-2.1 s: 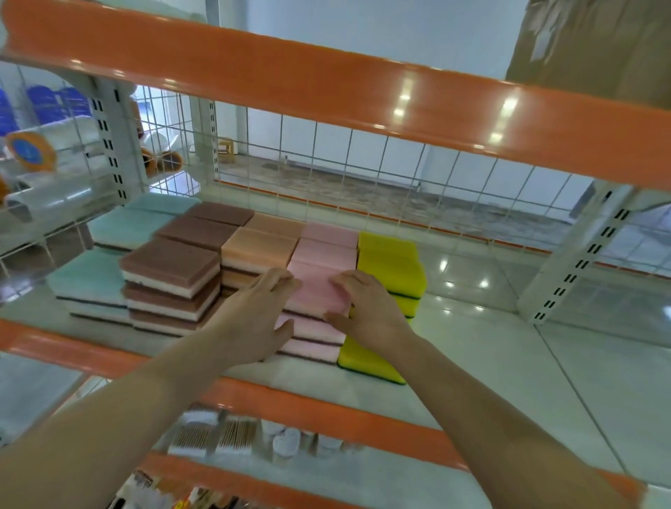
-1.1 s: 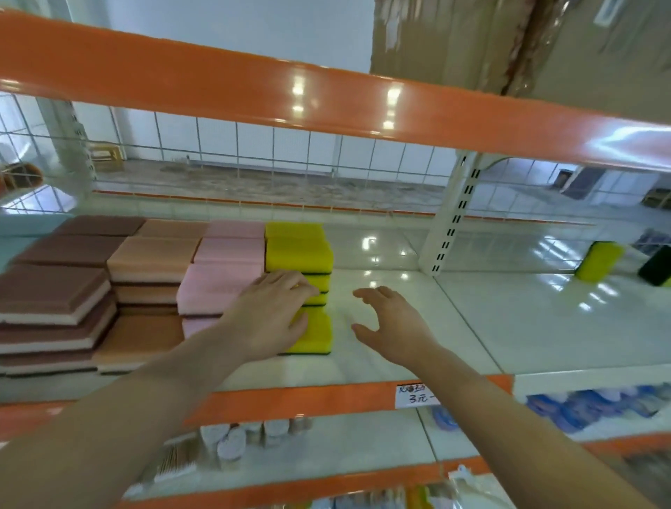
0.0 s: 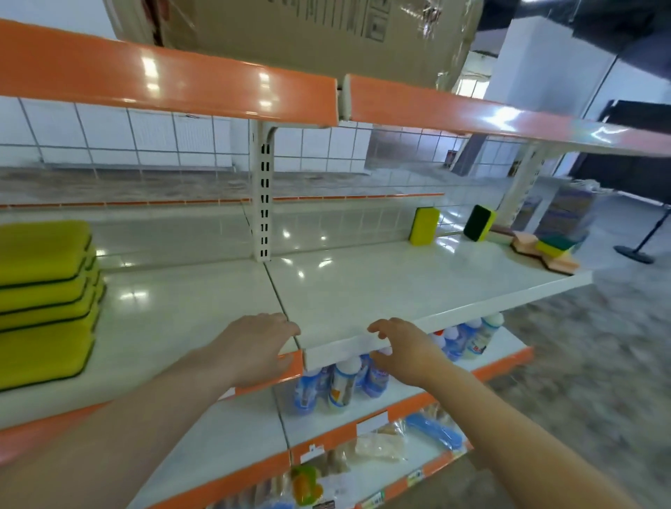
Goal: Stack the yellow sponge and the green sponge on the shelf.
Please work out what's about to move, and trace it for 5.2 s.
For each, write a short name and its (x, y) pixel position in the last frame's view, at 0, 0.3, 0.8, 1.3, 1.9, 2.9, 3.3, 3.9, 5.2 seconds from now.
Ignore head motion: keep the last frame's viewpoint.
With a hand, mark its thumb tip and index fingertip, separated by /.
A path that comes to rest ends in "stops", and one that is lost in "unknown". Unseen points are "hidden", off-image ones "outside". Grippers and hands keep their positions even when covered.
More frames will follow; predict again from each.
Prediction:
left hand: (301, 346)/(309, 319) (340, 337)/(345, 310) (391, 311)/(395, 292) (409, 281)/(414, 268) (449, 276)/(449, 262) (457, 246)/(448, 234) (447, 234)/(442, 216) (443, 226)/(439, 198) (445, 222)/(435, 209)
right hand: (370, 346)/(365, 320) (406, 348)/(403, 320) (455, 329)/(455, 309) (471, 298)/(472, 283) (507, 281)/(506, 266) (514, 250)/(511, 234) (496, 238)/(497, 218) (490, 229)/(491, 207) (484, 219)/(480, 205)

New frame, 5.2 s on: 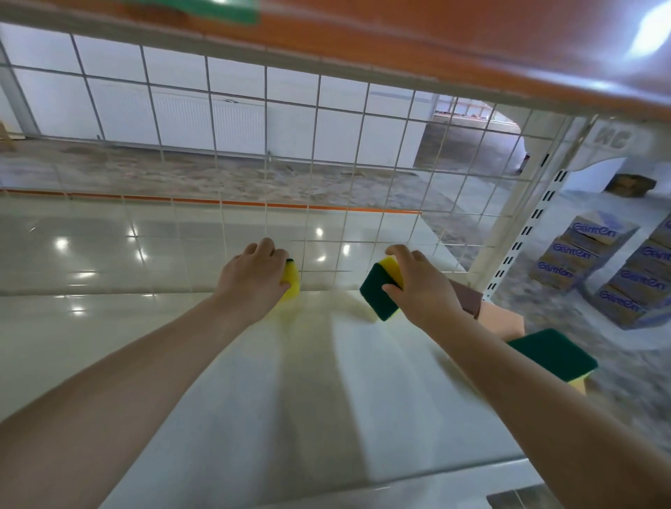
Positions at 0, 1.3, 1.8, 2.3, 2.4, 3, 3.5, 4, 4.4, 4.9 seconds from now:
yellow sponge with green scouring pad: (288, 279) (150, 381) (66, 440) outside outside hidden hidden hidden hidden hidden
yellow sponge with green scouring pad: (383, 288) (250, 390) (193, 431) (29, 505) outside outside hidden hidden outside outside
left hand: (293, 277)/(287, 249) (113, 425)/(113, 374) outside outside outside unknown
right hand: (386, 279)/(388, 250) (242, 385)/(268, 336) (178, 436)/(201, 388) outside/(21, 449) outside outside unknown

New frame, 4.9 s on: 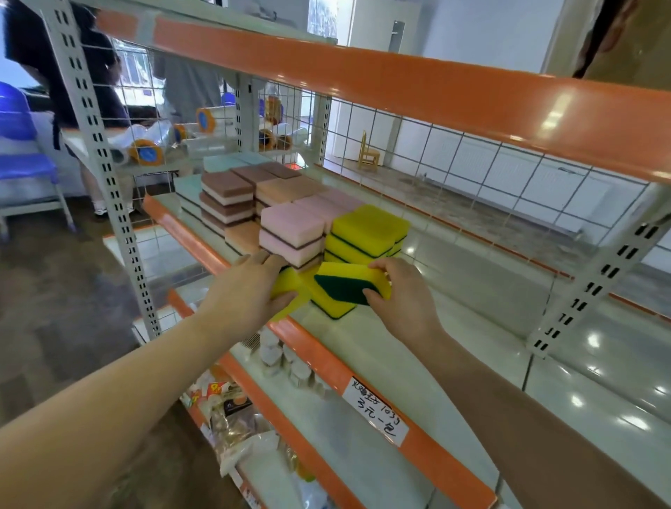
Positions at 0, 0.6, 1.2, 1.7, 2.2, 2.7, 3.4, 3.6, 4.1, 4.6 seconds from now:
yellow sponge with green scouring pad: (289, 291) (283, 280) (284, 281) (289, 283) (291, 280) (288, 276) (293, 280) (301, 277) (336, 286) (359, 272)
yellow sponge with green scouring pad: (350, 283) (336, 261) (330, 260) (331, 277) (329, 281) (324, 269) (321, 271) (313, 274) stops
left hand: (299, 287)/(290, 256) (288, 268)/(284, 239) (285, 265)/(284, 238) (288, 269)/(285, 243) (291, 265)/(288, 239) (287, 258)/(286, 233) (290, 258)/(290, 228) (296, 254)/(294, 228) (325, 254)/(317, 237) (311, 241)/(301, 232)
right hand: (364, 288)/(368, 263) (349, 271)/(355, 251) (342, 272)/(351, 255) (337, 297)/(351, 279) (331, 301)/(352, 276) (327, 287)/(349, 265) (321, 292)/(341, 261) (305, 304)/(328, 253) (317, 309)/(344, 258) (350, 295)/(374, 250)

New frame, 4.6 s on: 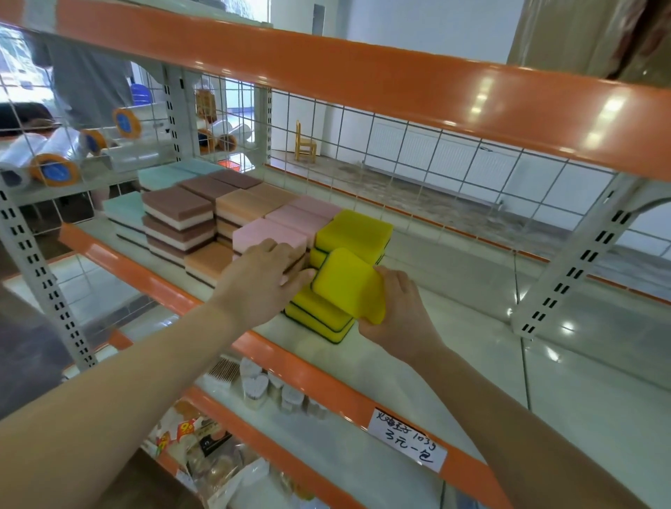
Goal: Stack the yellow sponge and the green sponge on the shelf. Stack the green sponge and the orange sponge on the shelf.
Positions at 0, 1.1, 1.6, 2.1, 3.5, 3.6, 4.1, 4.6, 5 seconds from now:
yellow sponge with green scouring pad: (349, 284) (328, 281) (325, 284) (341, 275) (341, 275) hidden hidden hidden hidden
left hand: (311, 268)/(292, 257) (290, 276)/(296, 239) (288, 275)/(293, 241) (302, 282)/(311, 244) outside outside outside outside outside
right hand: (357, 318)/(373, 264) (329, 293)/(340, 263) (328, 294)/(337, 269) (339, 306)/(351, 270) outside outside outside outside outside

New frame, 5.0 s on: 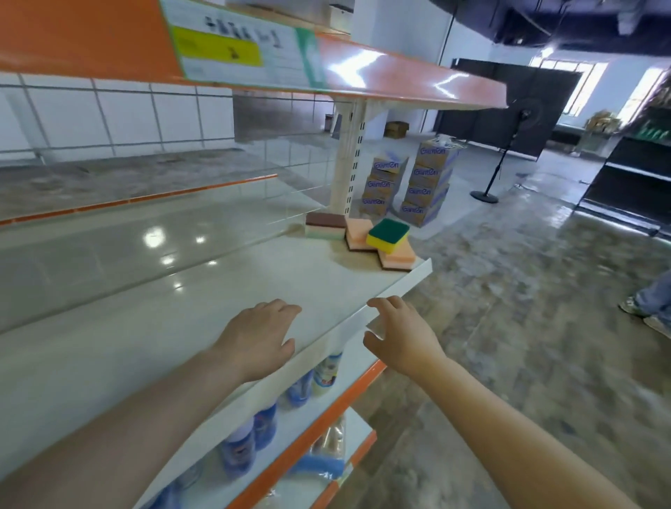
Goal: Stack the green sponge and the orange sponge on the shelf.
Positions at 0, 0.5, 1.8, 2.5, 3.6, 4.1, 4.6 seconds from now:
yellow sponge with green scouring pad: (388, 234) (388, 234) (393, 231) (358, 223) (347, 251) (324, 274) (256, 325)
orange sponge: (397, 256) (397, 256) (397, 256) (393, 252) (393, 251) (375, 264) (316, 298)
left hand: (300, 328)/(306, 293) (367, 297)/(363, 270) (399, 241)/(381, 228) (365, 235)/(339, 214) (356, 265)/(331, 250) (334, 290)/(306, 274) (270, 348)/(225, 318)
right hand: (363, 325)/(366, 292) (419, 295)/(417, 268) (419, 244)/(418, 225) (401, 240)/(396, 234) (391, 262)/(397, 241) (376, 281)/(381, 255) (323, 324)/(322, 282)

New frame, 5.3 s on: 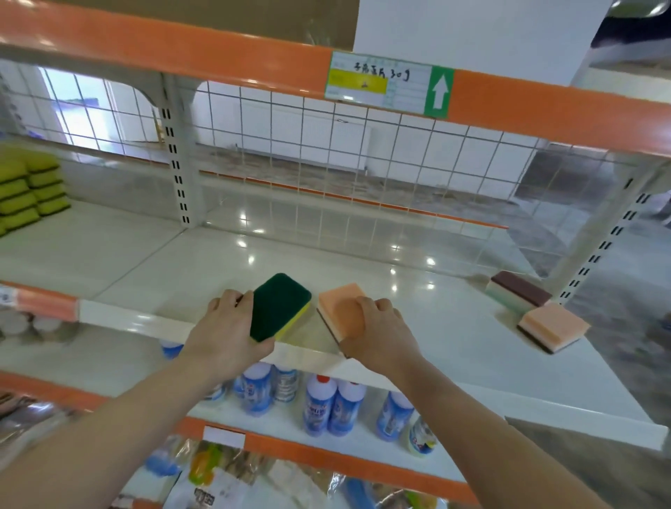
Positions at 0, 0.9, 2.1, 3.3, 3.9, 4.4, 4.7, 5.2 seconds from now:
yellow sponge with green scouring pad: (279, 306) (126, 323) outside outside outside outside outside outside
orange sponge: (342, 311) (196, 307) outside outside outside stops
left hand: (276, 331)/(258, 298) (126, 351)/(98, 317) outside outside outside outside outside outside
right hand: (340, 340)/(357, 296) (213, 337)/(229, 289) outside (6, 256)/(27, 224) outside outside outside outside

